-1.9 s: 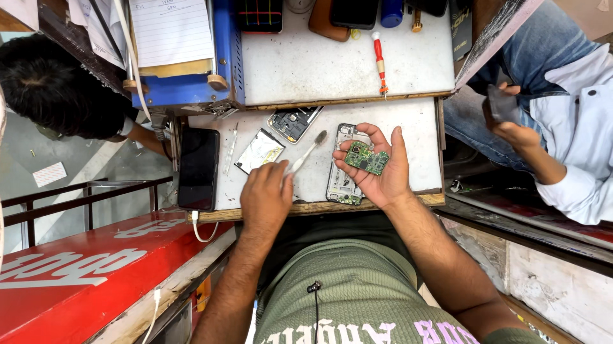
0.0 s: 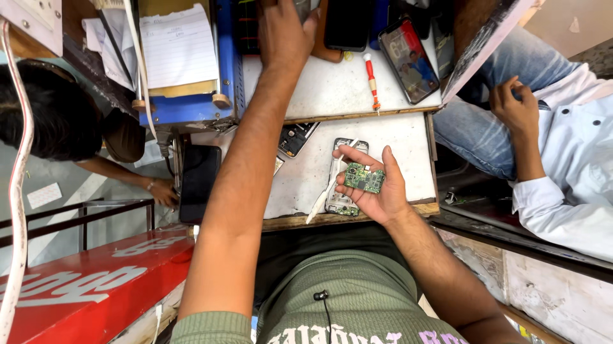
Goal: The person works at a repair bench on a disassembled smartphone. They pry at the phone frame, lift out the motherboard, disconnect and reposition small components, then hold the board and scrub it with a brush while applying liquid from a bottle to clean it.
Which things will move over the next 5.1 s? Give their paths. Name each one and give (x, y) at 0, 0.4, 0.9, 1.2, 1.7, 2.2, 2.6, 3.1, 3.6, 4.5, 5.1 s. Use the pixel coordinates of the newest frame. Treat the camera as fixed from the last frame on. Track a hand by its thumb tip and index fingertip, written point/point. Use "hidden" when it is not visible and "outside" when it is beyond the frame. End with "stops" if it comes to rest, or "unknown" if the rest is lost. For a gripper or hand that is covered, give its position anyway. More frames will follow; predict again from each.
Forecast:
green circuit board: (364, 179) (379, 165) (365, 166) (363, 163) (356, 156) (351, 159) (352, 160) (363, 164) (363, 161) (360, 159) (370, 149)
white toothbrush: (330, 183) (345, 169) (342, 146) (344, 143) (345, 133) (340, 136) (339, 137) (348, 148) (346, 143) (308, 151) (358, 189)
clear spray bottle: hidden (294, 119) (321, 215) (322, 198) (329, 199) (333, 196) (331, 196) (289, 73) (277, 65) stops
right hand: (390, 146)/(341, 148) (410, 136)/(360, 130) (403, 138)/(348, 126) (400, 137)/(349, 123) (391, 132)/(346, 115) (387, 134)/(340, 118) (390, 136)/(341, 120) (400, 139)/(353, 123) (398, 134)/(349, 122) (393, 130)/(352, 120) (412, 128)/(376, 122)

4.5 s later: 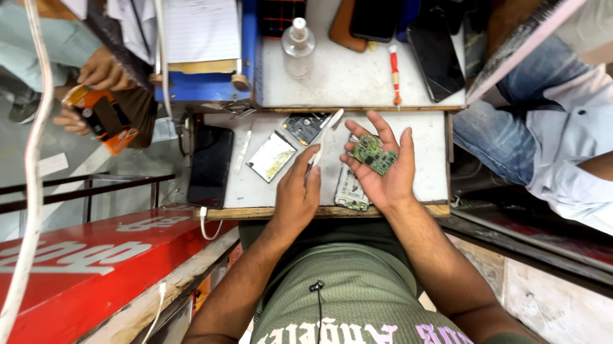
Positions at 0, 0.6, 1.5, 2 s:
green circuit board: (374, 155) (385, 146) (386, 149) (378, 146)
white toothbrush: (321, 142) (369, 186) (359, 166) (373, 180)
left hand: (318, 172)/(319, 149) (347, 200)/(362, 173) (346, 198)/(358, 180) (349, 198)/(362, 170)
right hand: (411, 128)/(369, 114) (431, 128)/(394, 118) stops

